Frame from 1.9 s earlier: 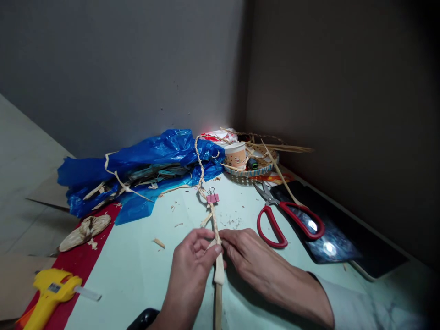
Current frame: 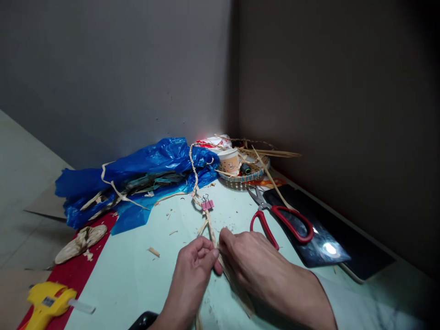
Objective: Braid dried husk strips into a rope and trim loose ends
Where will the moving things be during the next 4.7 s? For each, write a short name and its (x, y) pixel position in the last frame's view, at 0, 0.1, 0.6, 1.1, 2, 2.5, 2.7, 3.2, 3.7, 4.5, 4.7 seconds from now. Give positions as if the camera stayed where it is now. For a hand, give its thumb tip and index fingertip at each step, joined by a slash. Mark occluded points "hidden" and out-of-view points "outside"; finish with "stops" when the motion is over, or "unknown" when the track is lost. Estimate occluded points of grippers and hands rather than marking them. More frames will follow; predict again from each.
left hand: (222, 246)/(217, 257) (221, 247)/(217, 256) (217, 244)/(216, 256) (219, 246)/(213, 251) (216, 269)/(223, 292) unknown
right hand: (233, 256)/(228, 259) (232, 255)/(226, 259) (228, 271)/(217, 270) (215, 247)/(217, 265) (220, 249)/(227, 267) (217, 257)/(220, 262) (219, 255)/(219, 258) (227, 255)/(228, 265) (233, 257)/(239, 269) (221, 282)/(222, 286) (219, 253)/(222, 262)

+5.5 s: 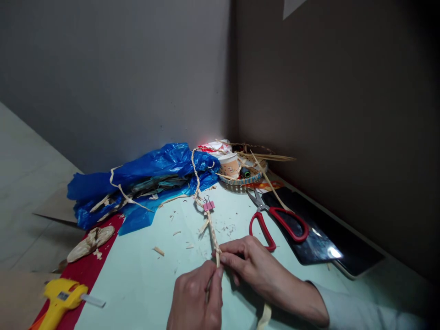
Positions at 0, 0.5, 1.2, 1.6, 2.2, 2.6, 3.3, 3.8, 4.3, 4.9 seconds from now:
red-handled scissors: (269, 214) (269, 214) (269, 214) (269, 214) (269, 214) (269, 214) (269, 214) (269, 214) (265, 215) (264, 229)
left hand: (219, 266)/(223, 294) (208, 252)/(213, 264) (225, 256)/(219, 268) (226, 257)/(222, 269) (225, 260)/(218, 262) (224, 260)/(213, 251) (222, 257)/(219, 264) (225, 262)/(222, 262) (227, 260)/(222, 261) (224, 255)/(220, 260)
right hand: (221, 256)/(229, 278) (218, 255)/(226, 280) (236, 264)/(236, 273) (230, 288)/(230, 293) (218, 258)/(219, 276) (220, 260)/(222, 277) (223, 276)/(220, 277) (225, 253)/(221, 254) (265, 225)/(270, 220) (269, 239)/(266, 230)

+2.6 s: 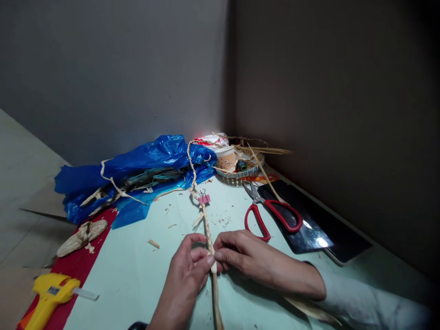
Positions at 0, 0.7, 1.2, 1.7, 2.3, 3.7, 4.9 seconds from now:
red-handled scissors: (265, 207) (265, 207) (265, 207) (261, 207) (259, 220) (243, 249) (239, 255)
left hand: (219, 251)/(209, 242) (217, 248)/(215, 255) (221, 253)/(217, 253) (223, 250)/(218, 252) (219, 245)/(216, 251) (218, 248)/(217, 247) (219, 245)/(220, 249)
right hand: (215, 251)/(218, 267) (219, 266)/(215, 267) (221, 244)/(217, 245) (260, 216)/(265, 211) (264, 230)/(261, 221) (248, 259)/(235, 245) (248, 260)/(237, 252)

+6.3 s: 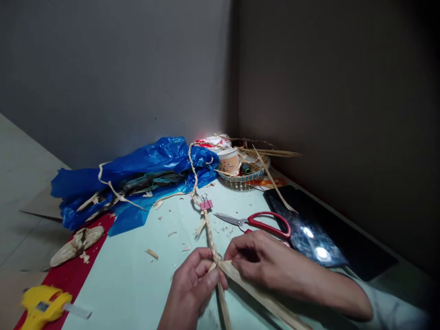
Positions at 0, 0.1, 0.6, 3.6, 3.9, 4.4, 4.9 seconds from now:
braided husk rope: (209, 235) (211, 235) (211, 234) (213, 236) (214, 243) stops
long dried husk strip: (272, 179) (272, 179) (272, 179) (257, 198) hidden (207, 329) (229, 320)
left hand: (224, 265)/(220, 260) (224, 265)/(221, 264) (227, 264)/(224, 267) (237, 155)/(238, 159) (155, 214)/(149, 210) (218, 258)/(214, 266) (220, 261)/(214, 267)
right hand: (236, 265)/(228, 274) (239, 257)/(230, 267) (228, 253)/(230, 256) (222, 263)/(226, 265) (216, 263)/(225, 269) (213, 262)/(223, 275) (215, 263)/(224, 282)

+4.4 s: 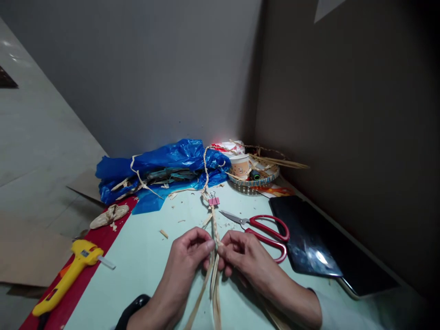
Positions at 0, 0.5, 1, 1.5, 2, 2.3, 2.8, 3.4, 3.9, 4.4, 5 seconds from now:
long dried husk strip: (201, 291) (220, 291) (212, 292) (212, 296) (208, 313) (216, 310) (209, 299) (206, 294) (208, 299) (208, 300) (212, 304)
left hand: (217, 242)/(213, 248) (219, 246)/(213, 250) (223, 248)/(217, 256) (225, 244)/(218, 252) (222, 243)/(216, 253) (223, 248)/(217, 251) (228, 256)/(222, 257) (224, 251)/(218, 264) (224, 249)/(220, 262) (225, 251)/(223, 262) (222, 251)/(225, 269)
right hand: (213, 245)/(219, 257) (214, 245)/(219, 262) (215, 245)/(222, 255) (217, 245)/(223, 258) (215, 255)/(223, 257) (215, 254)/(227, 257) (218, 252)/(226, 259) (226, 251)/(225, 267) (226, 262)/(229, 273) (235, 254)/(233, 271) (222, 257)/(226, 269)

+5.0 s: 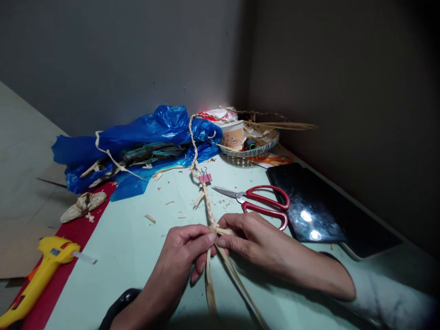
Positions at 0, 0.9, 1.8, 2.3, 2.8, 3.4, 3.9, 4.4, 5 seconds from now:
long dried husk strip: (210, 289) (215, 276) (211, 263) (203, 263) (228, 275) (213, 272) (219, 267) (218, 265) (226, 277)
left hand: (218, 231)/(222, 250) (220, 234)/(223, 253) (221, 236)/(215, 240) (220, 233)/(215, 236) (221, 232)/(219, 240) (223, 230)/(220, 239) (227, 235)/(215, 244) (225, 233)/(218, 246) (222, 238)/(225, 252)
right hand: (219, 238)/(223, 249) (218, 236)/(222, 253) (218, 232)/(231, 241) (220, 235)/(233, 241) (220, 236)/(233, 243) (221, 238)/(231, 240) (219, 237)/(227, 241) (218, 235)/(228, 243) (217, 228)/(222, 238)

